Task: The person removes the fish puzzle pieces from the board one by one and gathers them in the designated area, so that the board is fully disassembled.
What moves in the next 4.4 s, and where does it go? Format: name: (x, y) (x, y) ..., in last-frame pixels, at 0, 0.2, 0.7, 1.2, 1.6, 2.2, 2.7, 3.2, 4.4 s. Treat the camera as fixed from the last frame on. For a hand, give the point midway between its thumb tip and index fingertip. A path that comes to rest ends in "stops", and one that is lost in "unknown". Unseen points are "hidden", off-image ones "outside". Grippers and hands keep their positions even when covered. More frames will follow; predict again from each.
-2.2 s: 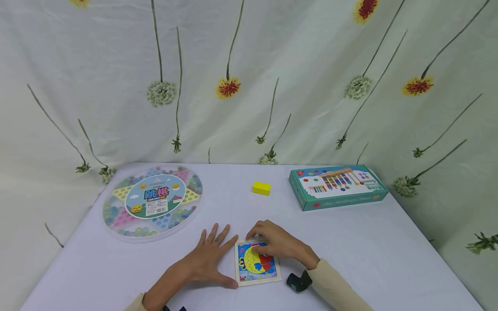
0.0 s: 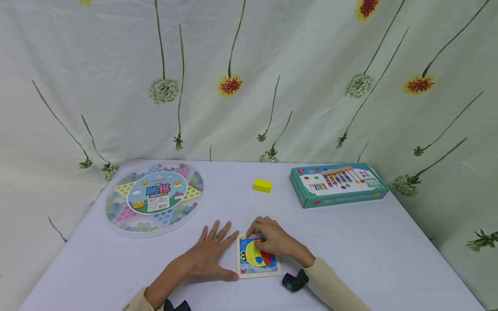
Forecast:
blue corner puzzle piece with pink and yellow marks: (246, 244) (246, 244) (246, 244) (246, 244) (246, 243) (245, 243) (245, 241) (249, 235) (284, 237)
right hand: (241, 240) (241, 240) (241, 240) (241, 239) (239, 238) (237, 238) (236, 236) (242, 229) (276, 231)

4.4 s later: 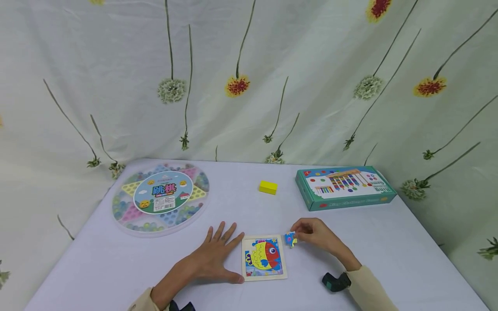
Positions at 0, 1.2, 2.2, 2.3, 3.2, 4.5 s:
right hand: (282, 233) (282, 229) (250, 241) (249, 243) stops

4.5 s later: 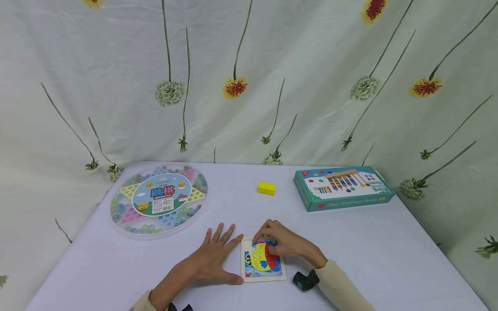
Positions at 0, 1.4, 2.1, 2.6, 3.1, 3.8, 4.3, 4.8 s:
yellow and pink edge puzzle piece: (260, 244) (260, 243) (260, 244) (267, 240) (281, 237) (301, 238) (307, 239) (306, 239)
right hand: (251, 247) (249, 245) (250, 244) (258, 240) (272, 238) (293, 237) (299, 239) (299, 239)

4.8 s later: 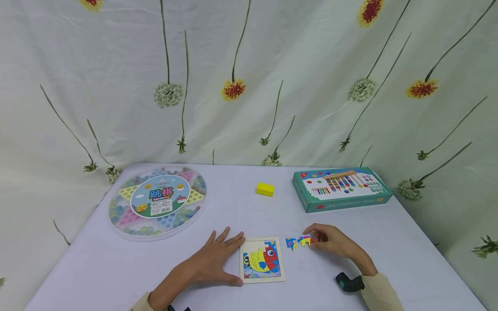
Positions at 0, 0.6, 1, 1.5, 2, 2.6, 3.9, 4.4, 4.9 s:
right hand: (298, 239) (298, 240) (299, 241) (299, 241) (299, 241) (297, 237) (260, 247) (260, 250) (261, 251)

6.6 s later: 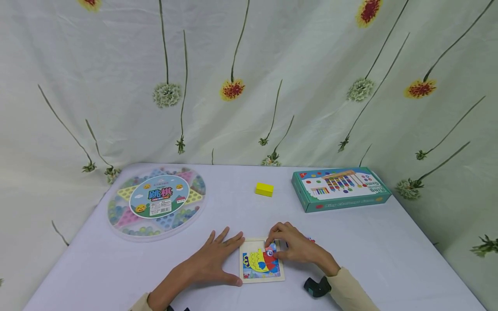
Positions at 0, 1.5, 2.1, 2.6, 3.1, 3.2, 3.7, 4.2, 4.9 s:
blue and red corner puzzle piece: (271, 247) (271, 244) (270, 243) (279, 237) (295, 236) (299, 236) (313, 238) (319, 239) (322, 240)
right hand: (260, 251) (260, 245) (260, 243) (269, 238) (287, 236) (290, 236) (304, 238) (310, 238) (313, 239)

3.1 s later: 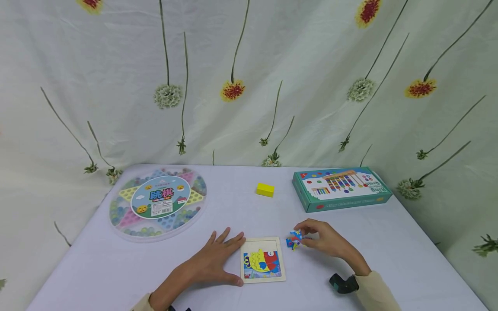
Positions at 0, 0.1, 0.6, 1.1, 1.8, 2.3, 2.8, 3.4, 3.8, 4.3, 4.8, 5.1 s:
blue and red corner puzzle piece: (296, 236) (299, 236) (314, 238) (320, 239) stops
right hand: (288, 236) (291, 236) (305, 238) (311, 238) (314, 239) (313, 239) (313, 239) (308, 236) (286, 235) (254, 245) (246, 254) (246, 256)

